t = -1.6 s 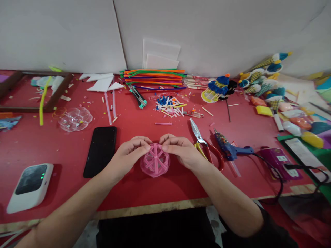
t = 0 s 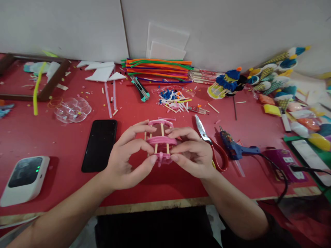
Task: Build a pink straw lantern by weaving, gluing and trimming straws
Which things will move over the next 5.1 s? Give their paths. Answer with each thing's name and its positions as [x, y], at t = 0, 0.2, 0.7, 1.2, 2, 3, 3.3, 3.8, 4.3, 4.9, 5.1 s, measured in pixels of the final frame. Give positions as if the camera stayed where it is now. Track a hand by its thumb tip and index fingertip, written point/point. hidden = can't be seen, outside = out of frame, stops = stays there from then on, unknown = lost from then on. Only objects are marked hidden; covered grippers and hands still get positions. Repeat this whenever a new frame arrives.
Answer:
pink straw lantern frame: [160, 141] [160, 145] [159, 154] [160, 158] [159, 157] [162, 157] [160, 156] [152, 145] [154, 144] stops
left hand: [152, 156]/[154, 159] [153, 146]/[150, 152] [154, 141]/[149, 150] [160, 143]/[154, 152] [159, 144]/[155, 151] [171, 170]/[154, 130] [166, 157]/[150, 129] [168, 156]/[154, 133] [164, 157]/[152, 132] [161, 156]/[151, 128] [161, 156]/[154, 134]
right hand: [169, 157]/[168, 157] [168, 146]/[168, 146] [166, 148]/[167, 147] [165, 144]/[163, 143] [166, 145]/[165, 146] [166, 138]/[165, 143] [169, 133]/[167, 138] [167, 153]/[162, 150] [164, 152]/[161, 152] stops

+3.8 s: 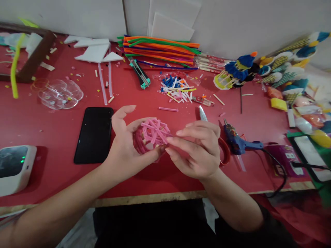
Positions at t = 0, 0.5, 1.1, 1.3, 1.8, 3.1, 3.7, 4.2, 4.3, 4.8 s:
short pink straw piece: [168, 110] [168, 110] [168, 110] [168, 110] [168, 110] [157, 124] [162, 126] [160, 132] stops
left hand: [169, 150]/[153, 123] [163, 150]/[152, 122] [160, 148]/[151, 118] [160, 149]/[154, 124] [157, 150]/[146, 118] [138, 124]/[139, 128] [143, 127]/[143, 130] [133, 130]/[146, 133] [134, 134]/[149, 135] [137, 141]/[153, 138]
right hand: [168, 146]/[163, 142] [164, 145]/[161, 145] [163, 145]/[162, 146] [163, 147]/[162, 146] [205, 129]/[199, 126] [169, 128]/[168, 121] [182, 123]/[178, 126] [179, 128]/[177, 132] stops

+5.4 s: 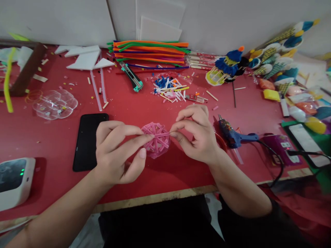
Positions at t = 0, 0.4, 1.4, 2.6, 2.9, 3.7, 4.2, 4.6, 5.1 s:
pink straw lantern frame: [155, 141] [155, 141] [155, 141] [155, 141] [155, 141] [153, 141] [153, 141] [150, 148] [148, 151]
short pink straw piece: [156, 135] [155, 135] [156, 136] [155, 136] [155, 136] [154, 137] [155, 137] [152, 146] [149, 146]
left hand: [139, 148]/[153, 140] [134, 145]/[148, 139] [136, 135]/[137, 144] [134, 136]/[137, 143] [135, 136]/[137, 145] [136, 138]/[136, 147] [142, 136]/[140, 141] [143, 132]/[142, 136] [136, 145]/[141, 143]
right hand: [171, 132]/[172, 134] [171, 133]/[172, 135] [171, 134]/[171, 136] [170, 135]/[171, 137] [169, 135]/[170, 137] [168, 137]/[171, 139] [167, 137]/[169, 138] [164, 157]/[169, 155] [159, 164]/[159, 161]

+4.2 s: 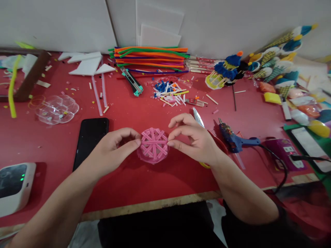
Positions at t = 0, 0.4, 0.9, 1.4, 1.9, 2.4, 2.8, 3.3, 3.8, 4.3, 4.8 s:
pink straw lantern frame: [153, 145] [149, 153] [148, 156] [152, 151] [152, 149] [152, 148] [151, 147] [150, 147] [153, 146] [155, 147] [151, 142]
short pink straw piece: [154, 143] [151, 151] [149, 152] hidden hidden hidden hidden hidden hidden hidden hidden
left hand: [141, 141]/[139, 146] [143, 137]/[142, 141] [135, 150]/[141, 149] [147, 164]/[150, 169] [149, 160]/[151, 164] [149, 162]/[151, 164] [150, 162]/[149, 165] [147, 163]/[151, 163] [153, 158]/[151, 133] [157, 162]/[154, 133] [155, 156]/[151, 128]
right hand: [167, 142]/[169, 143] [163, 163]/[169, 161] [159, 170]/[158, 167] [157, 168]/[159, 167] [158, 167]/[158, 166] [159, 167]/[159, 165] [157, 165]/[158, 166] [160, 164]/[159, 165] [159, 164]/[162, 160] [182, 138]/[179, 139] [191, 124]/[191, 131]

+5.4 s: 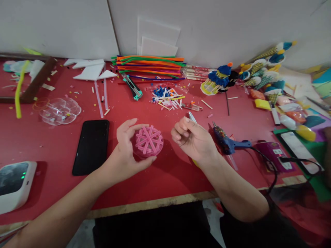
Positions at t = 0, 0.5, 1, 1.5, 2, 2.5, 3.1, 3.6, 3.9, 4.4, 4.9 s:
pink straw lantern frame: [149, 141] [150, 142] [153, 145] [152, 142] [151, 141] [150, 136] [151, 135] stops
left hand: [154, 155]/[151, 130] [153, 157]/[145, 130] [153, 162]/[145, 129] [156, 160]/[144, 129] [145, 144]/[147, 132] [147, 138]/[139, 134] [142, 133]/[142, 136] [143, 135]/[140, 135] [144, 135]/[139, 135] [146, 135]/[139, 138] [146, 138]/[146, 141]
right hand: [185, 116]/[189, 132] [183, 114]/[182, 120] [169, 129]/[168, 131] [167, 135]/[161, 127] [165, 133]/[164, 129] [170, 132]/[169, 130] [163, 140]/[163, 140] [163, 140]/[162, 134] [164, 138]/[161, 135] [163, 138]/[165, 138] [163, 140]/[166, 139]

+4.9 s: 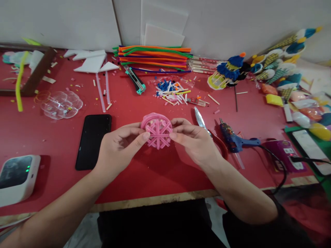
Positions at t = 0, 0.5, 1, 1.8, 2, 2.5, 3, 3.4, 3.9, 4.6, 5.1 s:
pink straw lantern frame: [157, 131] [156, 131] [157, 131] [158, 136] [159, 135] [160, 135] [160, 134] [160, 135] [163, 138] [166, 142] [164, 132]
left hand: [149, 134]/[149, 137] [148, 135]/[148, 137] [141, 127]/[146, 133] [160, 157]/[140, 127] [163, 158]/[143, 129] [162, 154]/[145, 129] [163, 155]/[146, 128] [166, 153]/[149, 120] [158, 150]/[157, 129] [157, 153]/[166, 136] [163, 162]/[146, 110]
right hand: [168, 136]/[170, 135] [167, 136]/[169, 139] [168, 132]/[171, 135] [166, 159]/[160, 158] [164, 163]/[158, 163] [164, 160]/[161, 164] [191, 145]/[188, 153] [208, 108]/[202, 113] [201, 107]/[204, 124] [177, 139]/[166, 118] [167, 143]/[172, 141]

